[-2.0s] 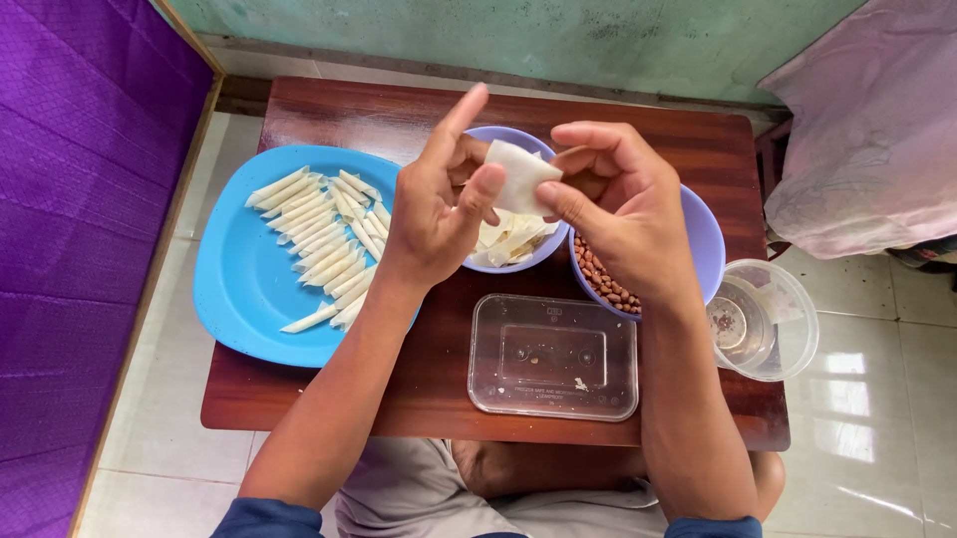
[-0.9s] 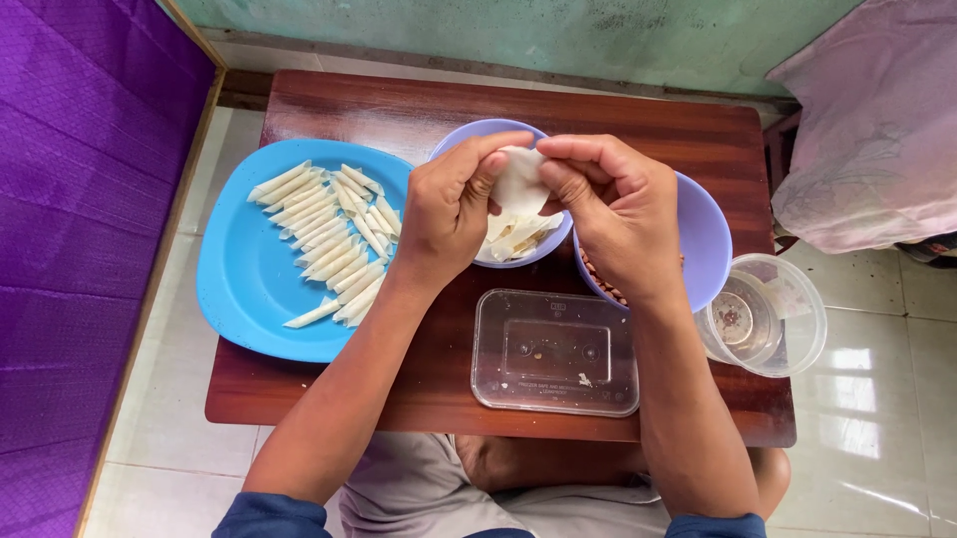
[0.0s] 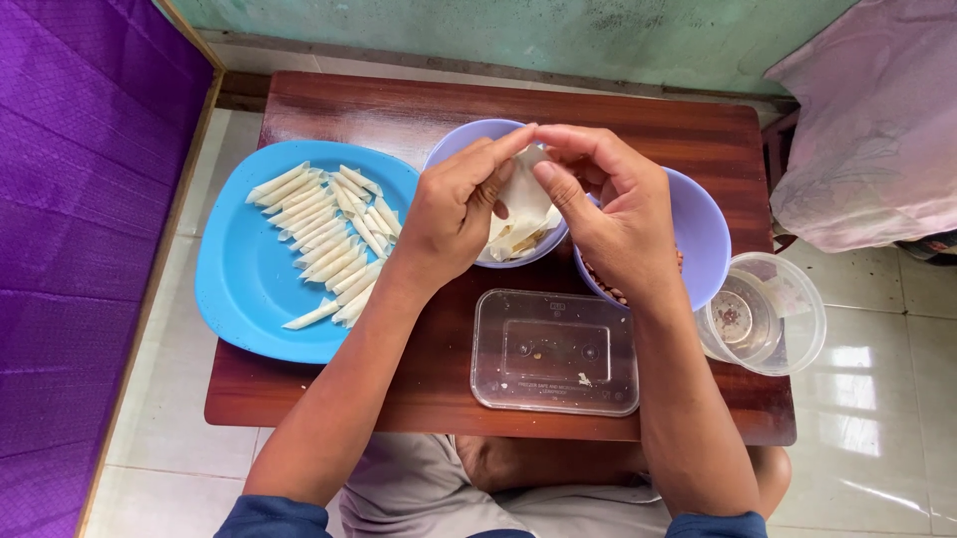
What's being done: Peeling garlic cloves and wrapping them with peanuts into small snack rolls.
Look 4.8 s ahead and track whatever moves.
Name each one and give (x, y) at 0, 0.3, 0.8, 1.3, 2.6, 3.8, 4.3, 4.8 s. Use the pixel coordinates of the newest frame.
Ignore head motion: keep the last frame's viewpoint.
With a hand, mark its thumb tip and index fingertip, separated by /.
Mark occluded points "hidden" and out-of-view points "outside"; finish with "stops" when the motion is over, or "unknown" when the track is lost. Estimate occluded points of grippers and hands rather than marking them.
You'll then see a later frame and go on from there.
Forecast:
thin white square wrapper: (523, 188) (534, 195) (529, 182) (516, 182) (537, 171) (528, 210) (517, 199) (524, 214)
left hand: (510, 158)/(537, 120) (532, 183)/(536, 136) (521, 165)/(529, 160) (535, 179)/(522, 186) (512, 183)/(498, 113) (531, 193)/(525, 134) (493, 162)/(496, 104) (517, 183)/(530, 130)
right hand: (533, 169)/(539, 129) (536, 178)/(533, 167) (548, 152)/(544, 148) (542, 160)/(535, 162) (565, 172)/(567, 131) (548, 179)/(548, 151) (544, 179)/(540, 139) (535, 184)/(531, 153)

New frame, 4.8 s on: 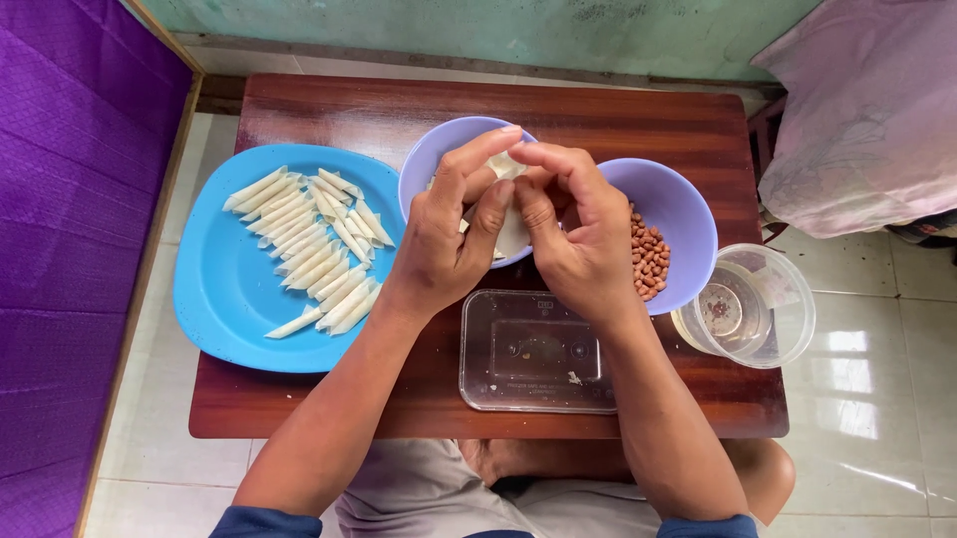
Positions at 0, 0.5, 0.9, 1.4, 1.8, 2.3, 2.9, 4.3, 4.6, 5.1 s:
thin white square wrapper: (510, 214) (509, 209) (506, 203) (508, 205) (523, 189) (523, 201) (526, 193) (586, 331) (558, 361) (544, 359)
left hand: (501, 181)/(513, 126) (500, 177)/(497, 114) (488, 168)/(494, 109) (496, 178)/(505, 118) (519, 195)/(519, 182) (519, 197)/(519, 211) (511, 181)/(514, 175) (565, 334)/(580, 309) (535, 368)/(544, 351) (526, 368)/(545, 334)
right hand: (520, 181)/(515, 150) (525, 175)/(521, 140) (529, 172)/(527, 133) (520, 182)/(520, 148) (550, 168)/(545, 138) (530, 180)/(533, 149) (525, 187)/(522, 143) (588, 330)/(581, 319) (569, 379)/(566, 357) (579, 370)/(596, 342)

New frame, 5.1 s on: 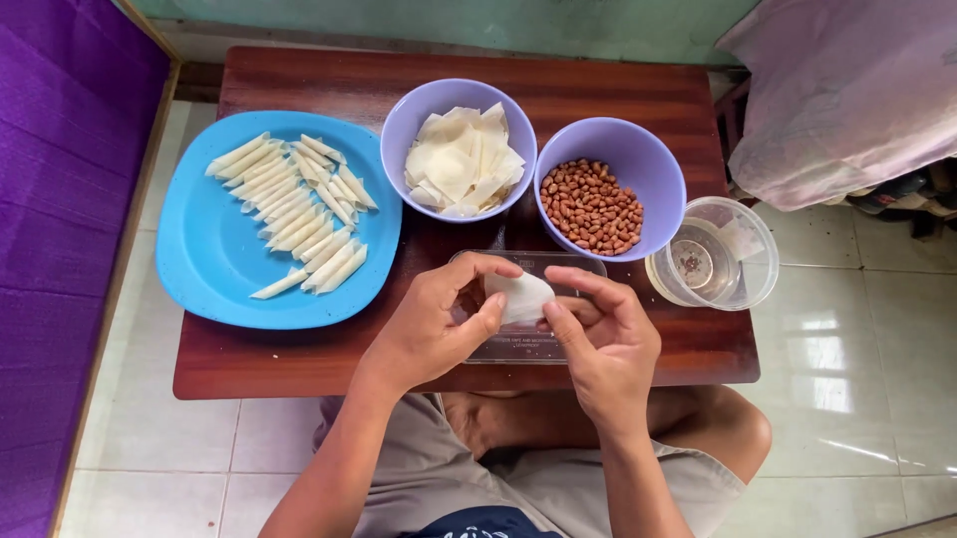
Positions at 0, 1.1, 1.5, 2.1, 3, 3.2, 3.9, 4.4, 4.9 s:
left hand: (501, 302)/(519, 271) (515, 323)/(513, 296) (513, 316)/(505, 304) (571, 168)/(576, 160) (555, 175)/(570, 161) (558, 176)/(567, 164) (559, 172)/(568, 161) (559, 175)/(571, 165) (580, 176)/(580, 161)
right hand: (551, 305)/(567, 279) (545, 300)/(544, 290) (540, 300)/(534, 294) (583, 214)/(582, 205) (583, 202)/(583, 193) (582, 206)/(585, 206) (606, 206)/(599, 197) (604, 208)/(607, 209) (610, 209)/(615, 198)

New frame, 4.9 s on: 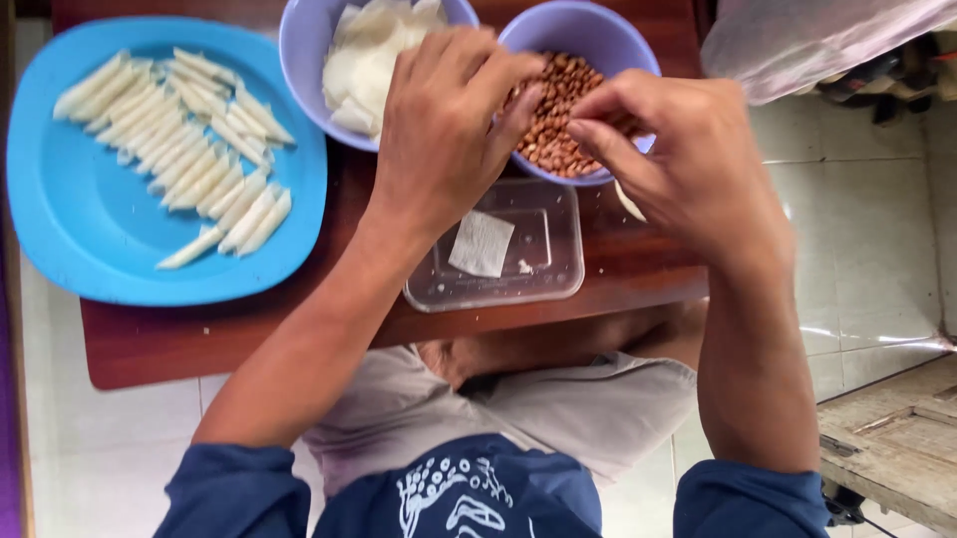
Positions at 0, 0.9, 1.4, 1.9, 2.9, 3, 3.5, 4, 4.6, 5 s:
left hand: (536, 88)/(535, 67) (474, 280)/(469, 272) (470, 281)/(468, 273) (469, 278)/(467, 270) (476, 274)/(476, 253) (474, 276)/(473, 264) (472, 271)/(470, 263) (469, 269)/(469, 259) (468, 265)/(465, 259) (470, 260)/(466, 254)
right hand: (576, 130)/(581, 114) (493, 277)/(486, 266) (496, 277)/(490, 265) (491, 279)/(485, 263) (488, 270)/(485, 260) (489, 269)/(487, 261) (486, 268)/(486, 258) (483, 257)/(485, 249) stops

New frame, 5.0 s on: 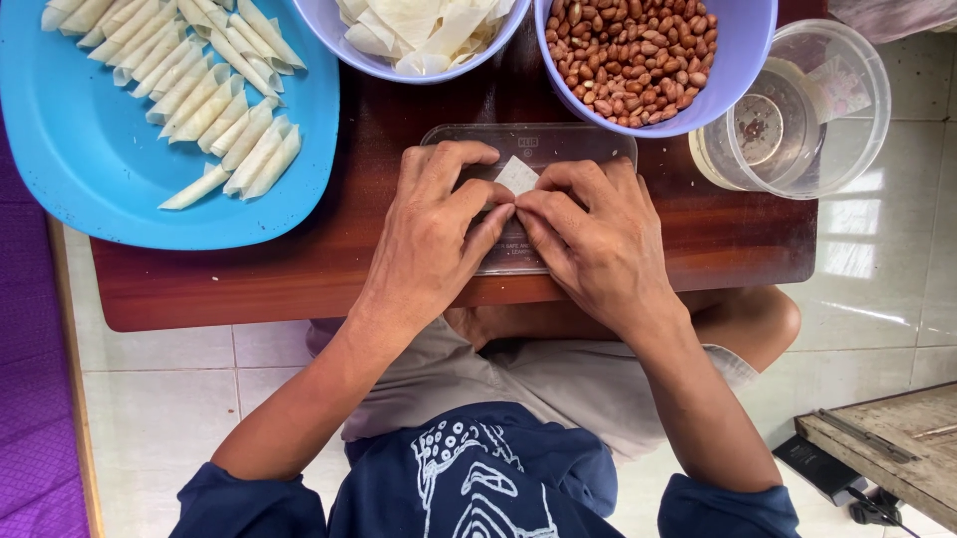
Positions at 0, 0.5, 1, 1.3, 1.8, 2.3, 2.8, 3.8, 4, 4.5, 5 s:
thin white square wrapper: (516, 178) (519, 173) (515, 171) (514, 170) (508, 174) (503, 177) (522, 192) (529, 192) (524, 190) (529, 195) (521, 192)
left hand: (505, 212)/(502, 204) (506, 209)/(506, 191) (505, 199)/(503, 190) (506, 200)/(505, 179) (503, 197)/(498, 186) (500, 196)/(496, 181) (463, 170)/(492, 154) (540, 215)/(532, 199) (543, 218)/(531, 203) (545, 222)/(534, 208) (548, 229)/(541, 216)
right hand: (527, 212)/(522, 199) (530, 200)/(525, 191) (528, 191)/(523, 180) (537, 191)/(522, 179) (537, 192)/(514, 174) (521, 187)/(512, 168) (542, 193)/(533, 187) (552, 213)/(545, 184) (546, 200)/(545, 188) (550, 196)/(550, 155) (522, 211)/(518, 196)

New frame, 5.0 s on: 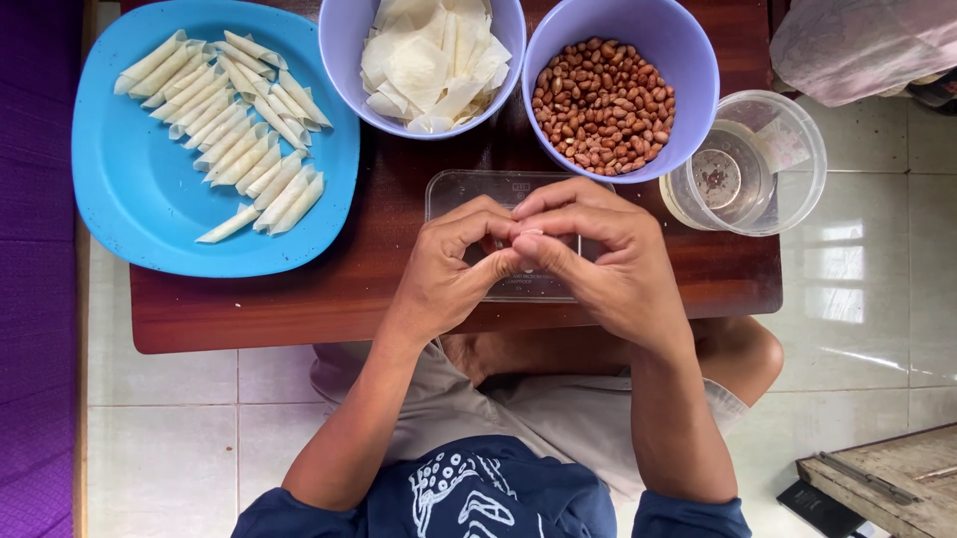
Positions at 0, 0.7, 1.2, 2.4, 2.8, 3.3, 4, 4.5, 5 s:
thin white square wrapper: (513, 225) (504, 221) (498, 249) hidden (535, 222) (592, 232) (560, 237) (539, 240) (571, 246)
left hand: (538, 258)/(532, 247) (528, 245)/(511, 230) (526, 281)/(500, 233) (524, 236)/(527, 222) (505, 226)/(514, 214) (534, 255)/(545, 256) (559, 251)/(565, 234) (519, 223)/(523, 214) (531, 258)/(536, 236)
right hand: (514, 240)/(510, 228) (526, 248)/(514, 231) (511, 269)/(501, 259) (513, 234)/(516, 228) (532, 233)/(529, 227) (595, 237)/(575, 224) (543, 253)/(549, 239) (537, 253)/(543, 243) (571, 254)/(559, 249)

